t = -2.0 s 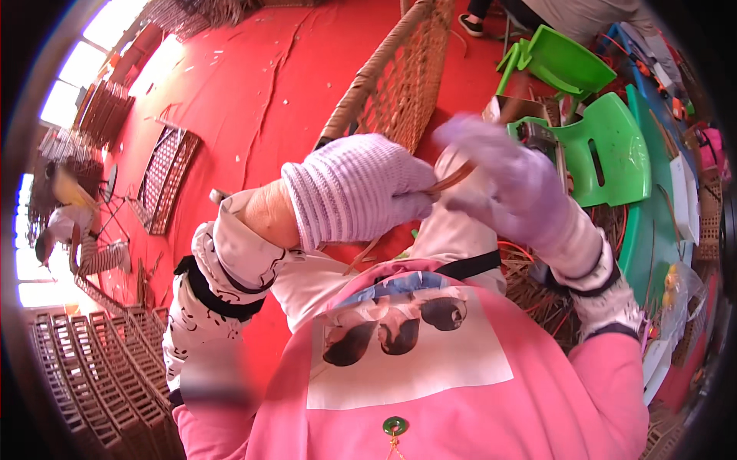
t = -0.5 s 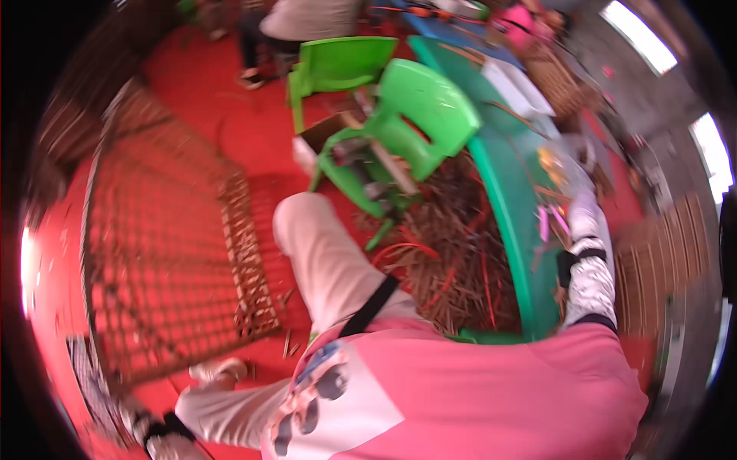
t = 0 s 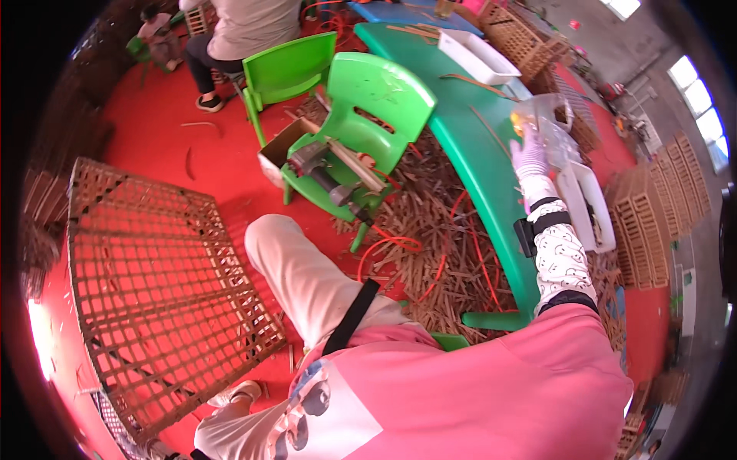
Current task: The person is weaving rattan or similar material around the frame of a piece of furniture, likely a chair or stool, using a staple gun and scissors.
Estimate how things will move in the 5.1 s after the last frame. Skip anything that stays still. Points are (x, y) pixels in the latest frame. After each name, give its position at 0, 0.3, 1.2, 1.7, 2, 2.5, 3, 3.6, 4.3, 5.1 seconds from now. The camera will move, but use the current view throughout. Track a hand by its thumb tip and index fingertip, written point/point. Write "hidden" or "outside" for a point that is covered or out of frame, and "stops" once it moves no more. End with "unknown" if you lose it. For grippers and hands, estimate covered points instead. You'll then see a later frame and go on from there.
woven rattan lattice panel: (167, 293) (154, 300) (150, 322) (141, 338) (136, 342) (150, 314) (146, 335) (154, 322) (139, 296) (166, 365)
scissors with red-wrapped handles: hidden hidden (312, 198) (181, 404) (195, 400) (203, 394) (198, 390) (206, 372) (167, 339) (142, 338)
left hand: (158, 385)/(160, 387) (149, 426)/(148, 427) (145, 429)/(152, 419) (152, 440)/(139, 438) (186, 410)/(143, 414) (191, 400)/(157, 407) (185, 404)/(142, 423) (162, 418)/(171, 410) (176, 400)/(148, 396) (163, 449)/(138, 438)
right hand: (514, 137)/(522, 127) (366, 159)/(367, 154) (272, 181)/(268, 179) (190, 403)/(173, 400) (197, 405)/(204, 407) (203, 401)/(217, 400) (202, 396)/(214, 398) (212, 390)/(228, 379) (160, 360)/(157, 352) (148, 340)/(119, 334)

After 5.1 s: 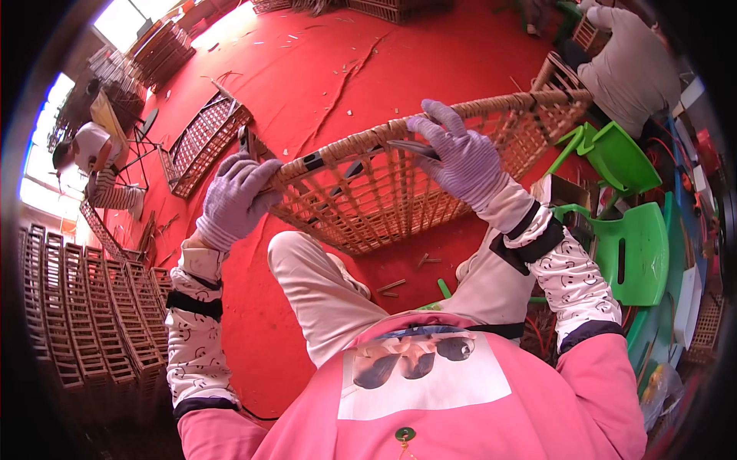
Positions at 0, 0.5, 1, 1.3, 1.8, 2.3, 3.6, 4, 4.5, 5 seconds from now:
woven rattan lattice panel: (403, 184) (410, 182) (394, 169) (409, 176) (414, 192) (461, 198) (509, 228) (498, 214) (485, 208) (490, 212)
scissors with red-wrapped handles: (424, 151) (407, 132) (484, 124) (457, 126) (440, 126) (522, 154) (569, 194) (561, 191) (561, 196) (516, 198)
left hand: (279, 197)/(276, 163) (375, 154)/(363, 124) (298, 144)/(298, 117) (383, 142)/(386, 106) (392, 149)/(392, 126) (473, 153)/(489, 125) (518, 185)/(547, 163) (494, 179)/(526, 155) (494, 172)/(523, 145) (525, 192)/(530, 158)
right hand: (419, 157)/(416, 121) (421, 130)/(419, 103) (480, 130)/(478, 95) (458, 134)/(463, 91) (451, 148)/(450, 124) (536, 159)/(540, 132) (559, 167)/(544, 184) (554, 166)/(537, 179) (563, 170)/(538, 190) (513, 194)/(496, 209)

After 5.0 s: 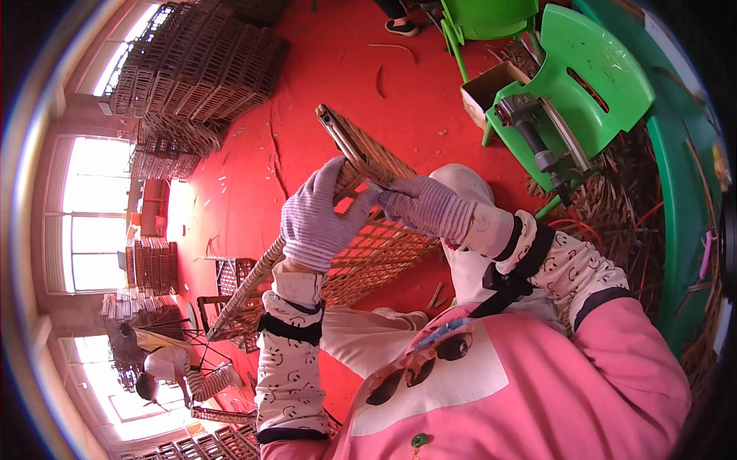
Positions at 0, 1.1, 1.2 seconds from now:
scissors with red-wrapped handles: (389, 193) (392, 181) (389, 178)
left hand: (374, 195)/(348, 165) (370, 197)/(350, 182) (370, 196)/(349, 181)
right hand: (376, 200)/(385, 217) (385, 182)/(402, 199) (387, 181)/(400, 204)

